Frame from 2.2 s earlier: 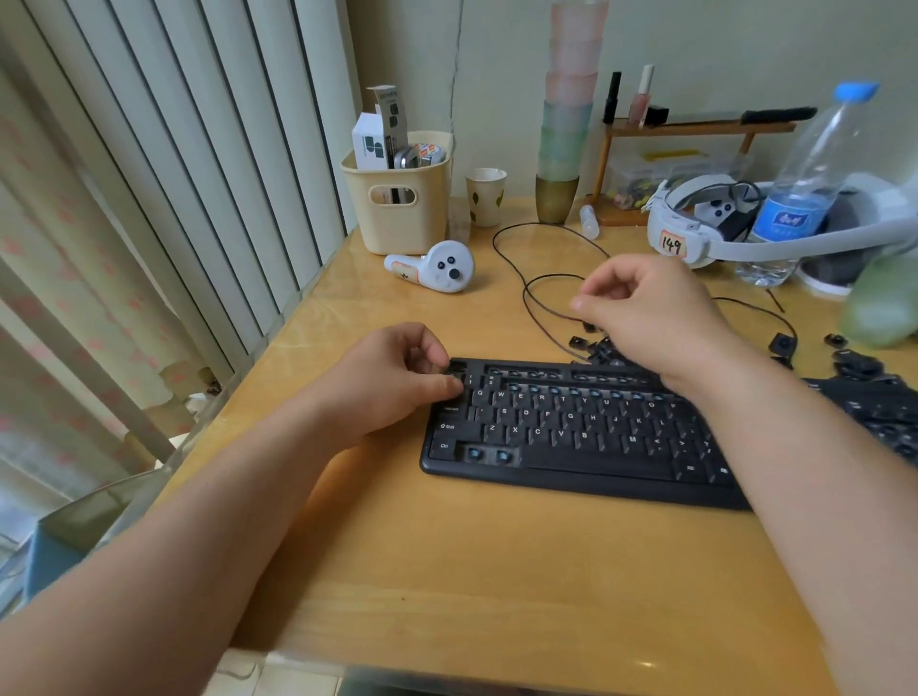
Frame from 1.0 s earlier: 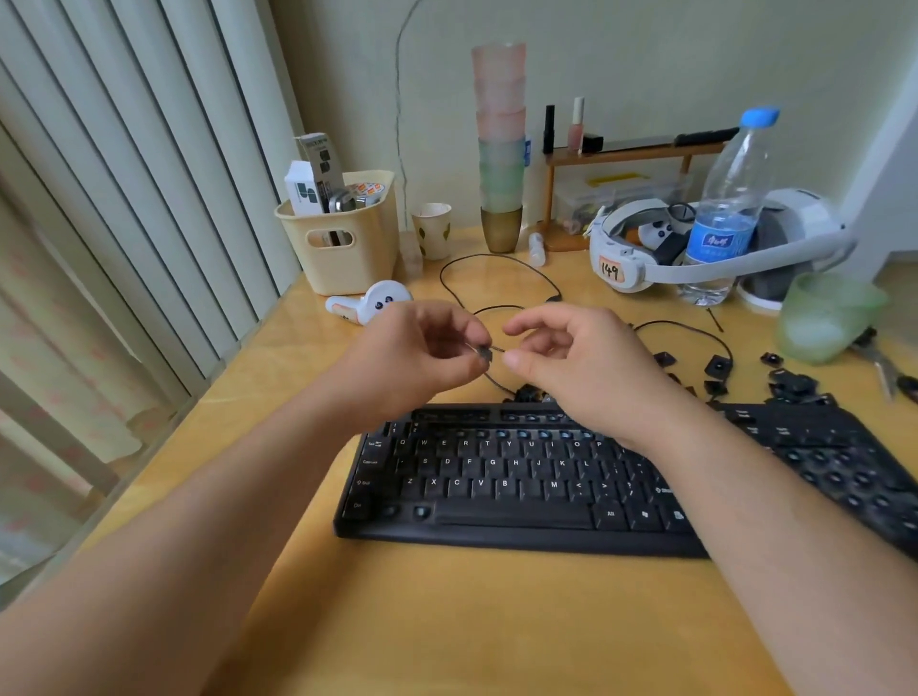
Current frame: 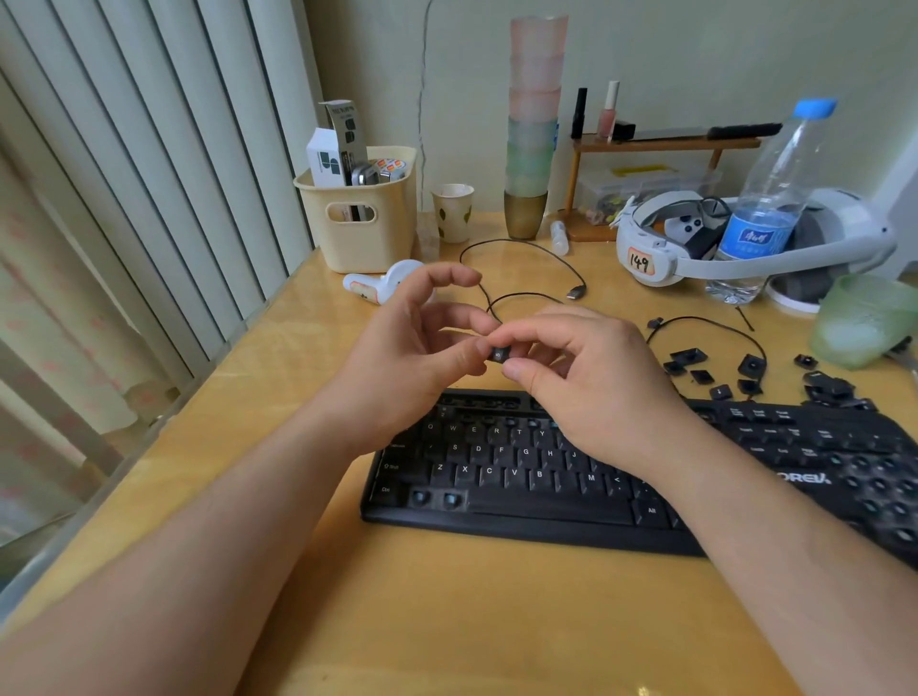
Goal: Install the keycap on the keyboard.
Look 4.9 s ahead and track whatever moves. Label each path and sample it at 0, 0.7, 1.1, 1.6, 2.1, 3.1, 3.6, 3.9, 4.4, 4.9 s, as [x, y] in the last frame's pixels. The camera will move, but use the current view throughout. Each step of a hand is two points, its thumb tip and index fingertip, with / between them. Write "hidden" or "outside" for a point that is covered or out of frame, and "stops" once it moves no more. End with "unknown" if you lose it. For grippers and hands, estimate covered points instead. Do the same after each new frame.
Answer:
small black keycap: [499, 353] [504, 363] [500, 376] [519, 404] [513, 413] stops
left hand: [489, 346]/[476, 289] [494, 362]/[474, 283] [492, 370]/[484, 300] [447, 376]/[489, 370] [458, 404]/[512, 407] [508, 401]/[487, 408] [507, 399]/[486, 401] [486, 390]/[482, 393] [507, 401]/[490, 401] [505, 405]/[491, 406]
right hand: [507, 367]/[485, 345] [509, 376]/[493, 355] [499, 388]/[495, 372] [515, 416]/[517, 403] [507, 420]/[510, 411] [505, 420]/[510, 412] [505, 424]/[510, 416] [504, 421]/[507, 414] [505, 423]/[510, 414] [510, 404]/[508, 402]

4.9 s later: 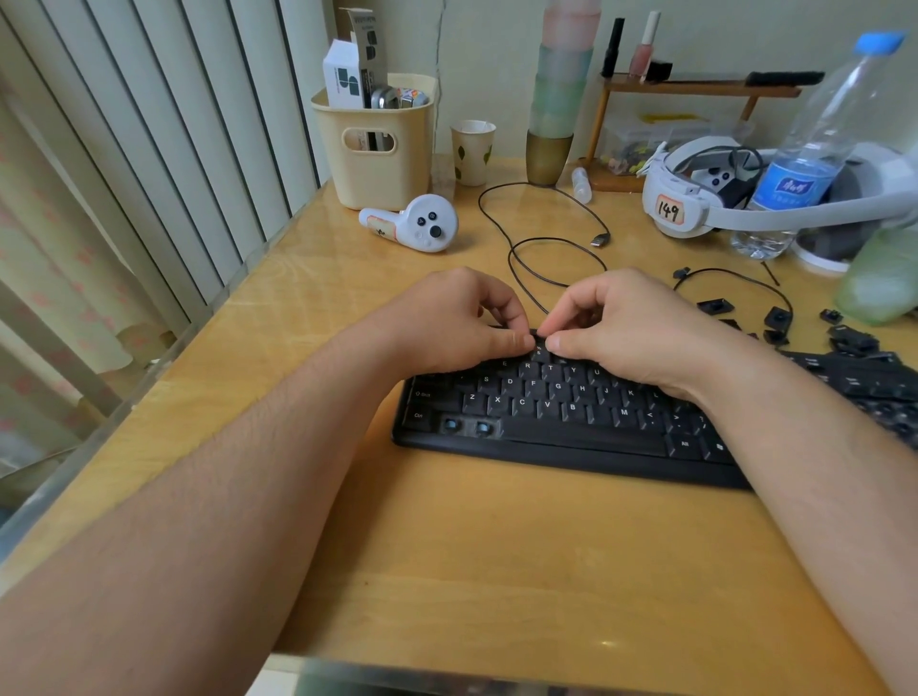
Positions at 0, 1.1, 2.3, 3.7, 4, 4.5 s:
small black keycap: hidden hidden hidden [600, 314] [602, 305] [574, 276]
left hand: [537, 341]/[521, 342] [538, 346]/[516, 345] [472, 322]/[480, 298] [538, 306]/[538, 304] [536, 304]/[536, 302] [584, 295]/[570, 255]
right hand: [541, 340]/[540, 338] [541, 349]/[554, 349] [532, 315]/[542, 322] [604, 296]/[582, 301] [615, 281]/[593, 287] [580, 268]/[563, 268]

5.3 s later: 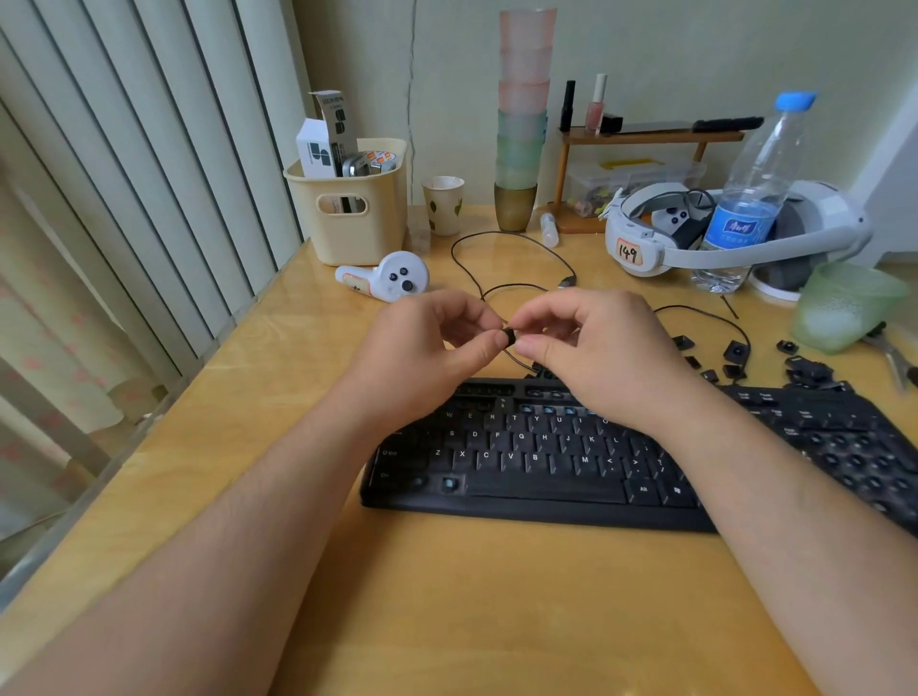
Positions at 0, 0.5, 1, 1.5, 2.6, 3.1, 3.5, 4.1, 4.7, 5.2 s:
small black keycap: [509, 336] [508, 340] [517, 353] [551, 394] [547, 404] [545, 406] [547, 404] [551, 400] hidden hidden
left hand: [506, 338]/[499, 338] [501, 338]/[495, 328] [505, 349]/[503, 330] [485, 379]/[537, 380] [501, 397]/[556, 403] [501, 396]/[554, 400] [501, 396]/[554, 392] [502, 397]/[553, 385] [468, 370]/[506, 374] [466, 366]/[505, 372]
right hand: [516, 340]/[510, 328] [507, 352]/[502, 327] [517, 366]/[511, 348] [548, 403]/[550, 398] [542, 407]/[542, 398] [544, 405]/[541, 402] [545, 402]/[545, 398] [548, 396]/[553, 399] [557, 405]/[521, 410] [569, 393]/[527, 402]

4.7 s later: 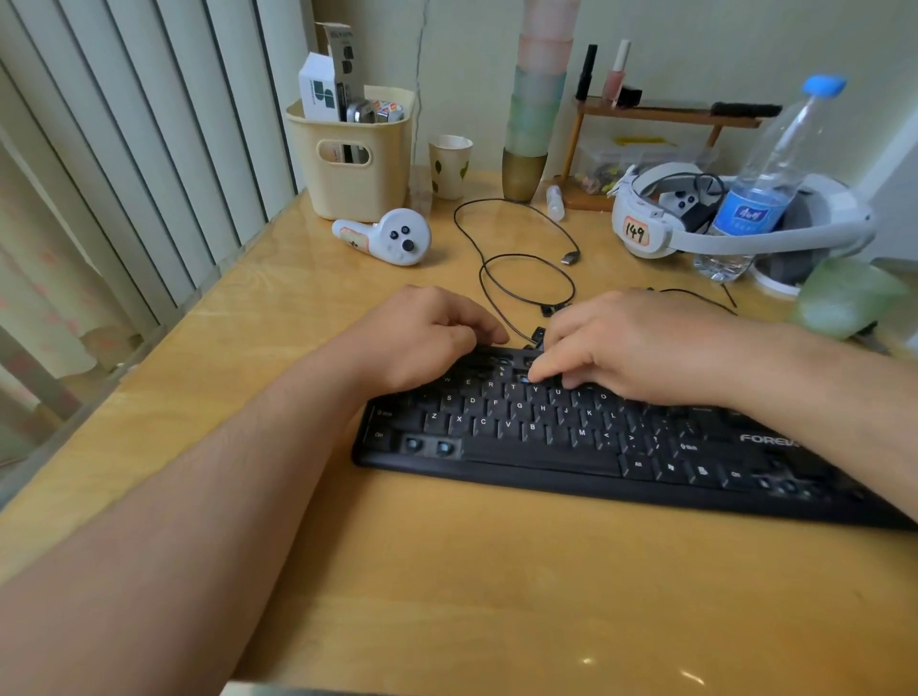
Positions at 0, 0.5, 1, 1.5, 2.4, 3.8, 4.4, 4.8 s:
right hand: [556, 377]/[519, 380] [569, 366]/[526, 371] [564, 363]/[534, 355] [559, 379]/[525, 370] [544, 376]/[552, 376] [551, 356]/[560, 347] [581, 339]/[501, 348] [521, 333]/[487, 317]

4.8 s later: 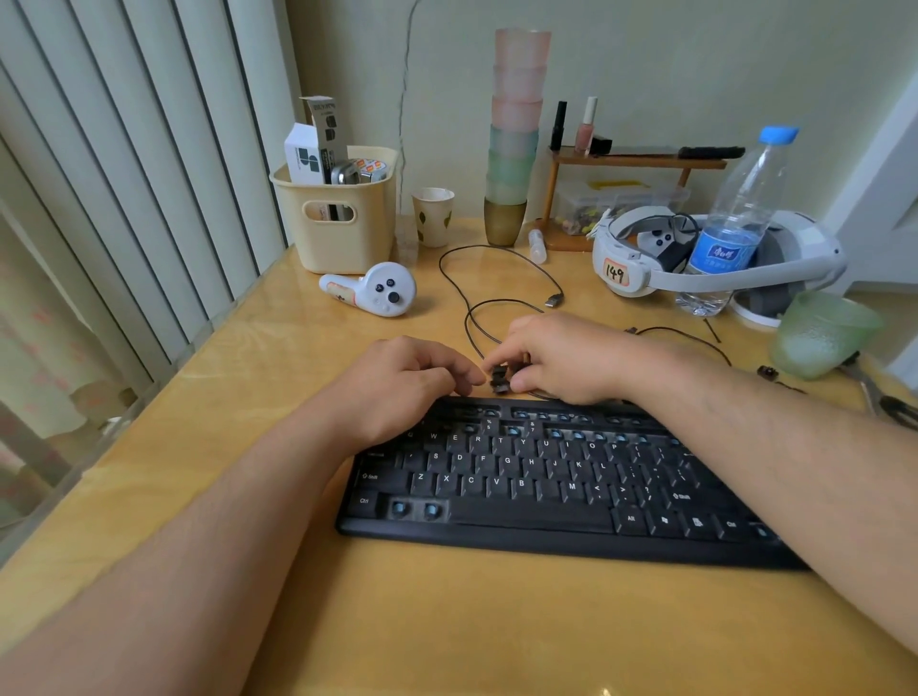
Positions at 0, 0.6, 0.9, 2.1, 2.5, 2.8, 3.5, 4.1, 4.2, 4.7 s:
small black keycap: hidden hidden hidden [506, 647] [515, 347] [516, 336] [516, 346] [506, 354] stops
small black keycap: [498, 373] [483, 370] [475, 368] stops
left hand: [446, 377]/[485, 381] [422, 368]/[461, 368] [423, 371]/[463, 370] [453, 352]/[464, 357] [488, 364]/[502, 351] [511, 369]/[503, 335] [502, 351]/[499, 348] [486, 347]/[501, 348] [489, 347]/[504, 345] [491, 360]/[499, 357]
right hand: [508, 381]/[474, 366] [487, 379]/[484, 378] [508, 377]/[473, 347] [495, 674]/[455, 674] [514, 363]/[501, 331] [515, 347]/[515, 322] [521, 357]/[515, 331] [512, 368]/[516, 351] [508, 371]/[504, 333] [509, 373]/[506, 346]

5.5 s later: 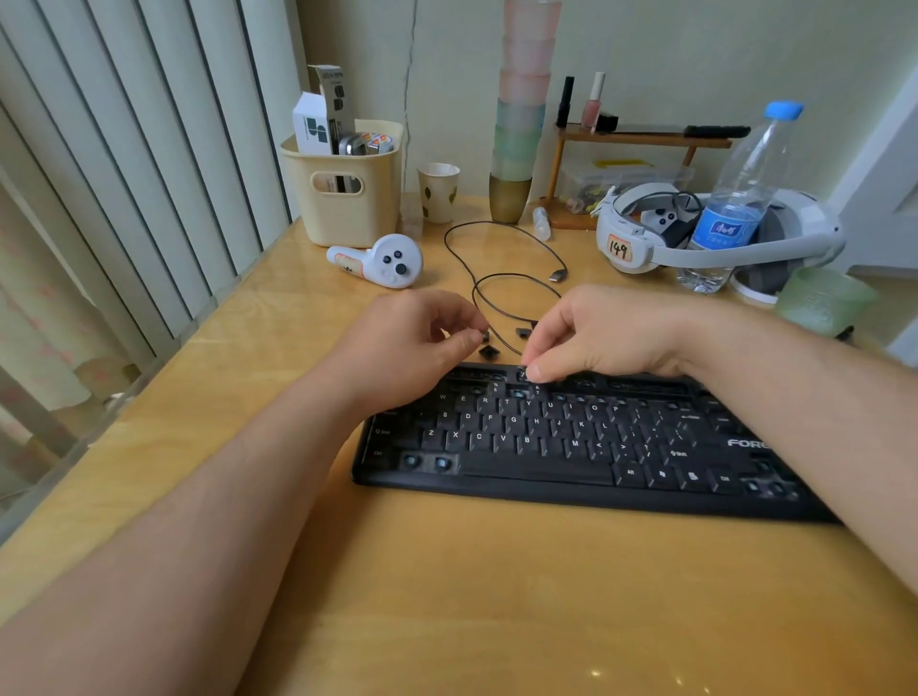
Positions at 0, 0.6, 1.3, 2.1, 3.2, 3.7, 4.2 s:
small black keycap: [525, 373] [517, 390] stops
small black keycap: [485, 336] [485, 336] [485, 336] [485, 336] [487, 324] [484, 299] [485, 309]
left hand: [477, 331]/[485, 333] [481, 347]/[492, 343] [514, 381]/[502, 382] [458, 332]/[461, 340] [413, 322]/[450, 301] [480, 306]/[482, 298] [468, 297]/[481, 297]
right hand: [526, 379]/[525, 375] [516, 393]/[523, 389] [518, 391]/[522, 385] [516, 394]/[530, 379] [492, 316]/[484, 318] [491, 309]/[484, 285] [493, 317]/[483, 293]

